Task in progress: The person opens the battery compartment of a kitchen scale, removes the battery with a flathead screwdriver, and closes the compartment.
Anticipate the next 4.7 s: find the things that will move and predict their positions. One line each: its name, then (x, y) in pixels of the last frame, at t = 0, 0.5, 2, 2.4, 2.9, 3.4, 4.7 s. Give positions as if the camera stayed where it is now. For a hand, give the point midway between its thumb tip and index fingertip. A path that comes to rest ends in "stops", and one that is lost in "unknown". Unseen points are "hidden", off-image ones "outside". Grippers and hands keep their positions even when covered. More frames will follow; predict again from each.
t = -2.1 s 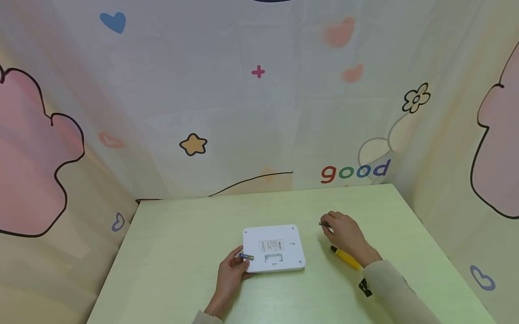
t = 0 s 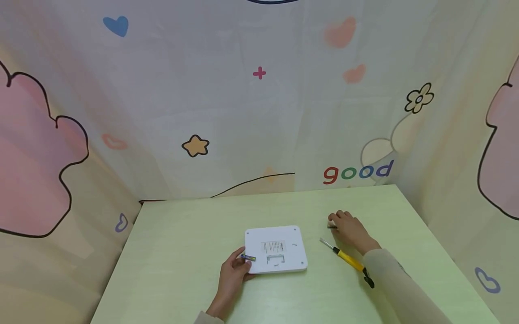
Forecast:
small AAA battery: (248, 257) (249, 257) (249, 257) (249, 257) (248, 257) (249, 255) (275, 240)
right hand: (329, 222) (328, 221) (268, 243) (259, 250) (256, 251) (256, 250) (281, 235)

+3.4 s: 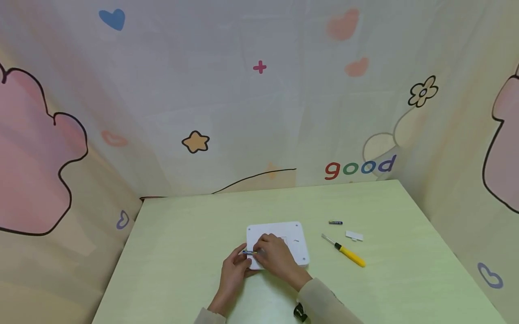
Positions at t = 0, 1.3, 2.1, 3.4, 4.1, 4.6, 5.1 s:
small AAA battery: (251, 252) (276, 236) (313, 222) (331, 225) stops
right hand: (257, 247) (282, 232) (316, 219) (333, 221) (335, 219) (341, 221) (346, 228)

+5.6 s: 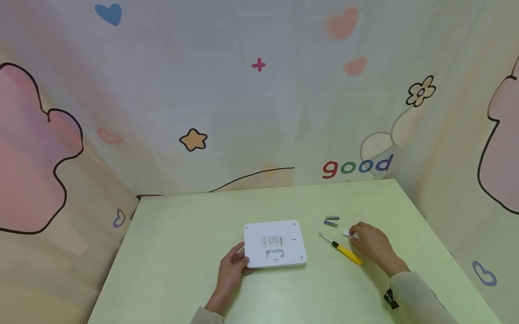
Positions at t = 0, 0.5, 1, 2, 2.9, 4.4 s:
white plastic battery cover: (350, 234) (350, 233) (348, 233) (332, 225) (294, 247) (274, 253)
right hand: (346, 233) (347, 234) (348, 233) (331, 226) (299, 241) (279, 251)

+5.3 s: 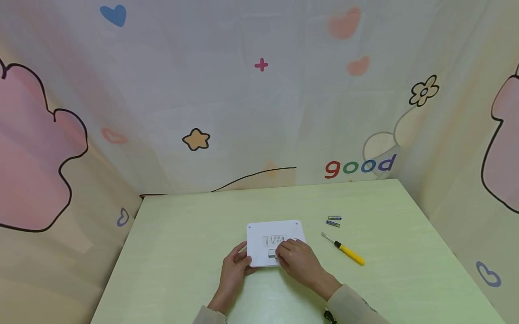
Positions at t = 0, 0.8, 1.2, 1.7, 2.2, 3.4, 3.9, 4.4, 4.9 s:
white plastic battery cover: (275, 253) (273, 253) (272, 253) (273, 252) (274, 252) (285, 248) stops
right hand: (280, 250) (278, 252) (279, 253) (281, 256) (281, 257) (302, 242) (302, 250) (302, 245) (300, 235)

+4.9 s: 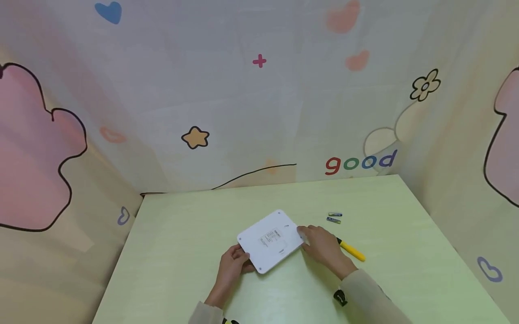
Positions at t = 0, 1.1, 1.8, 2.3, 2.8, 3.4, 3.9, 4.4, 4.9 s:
left hand: (251, 244) (248, 226) (252, 236) (258, 246) (254, 240) (254, 235) (255, 236) (255, 234) (252, 227)
right hand: (300, 233) (294, 251) (290, 246) (294, 238) (293, 234) (292, 231) (289, 232) stops

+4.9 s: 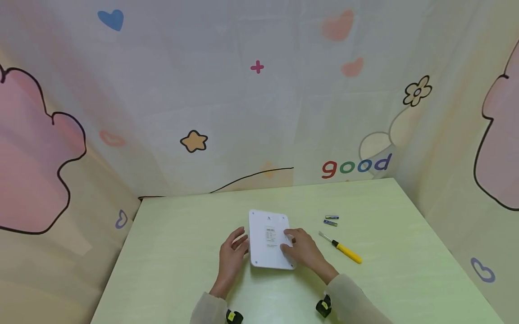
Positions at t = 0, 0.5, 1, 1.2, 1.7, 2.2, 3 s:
left hand: (250, 229) (259, 227) (266, 227) (268, 228) (263, 234) (261, 237) (257, 233)
right hand: (284, 233) (275, 229) (274, 223) (274, 224) (281, 223) (293, 223) (292, 229)

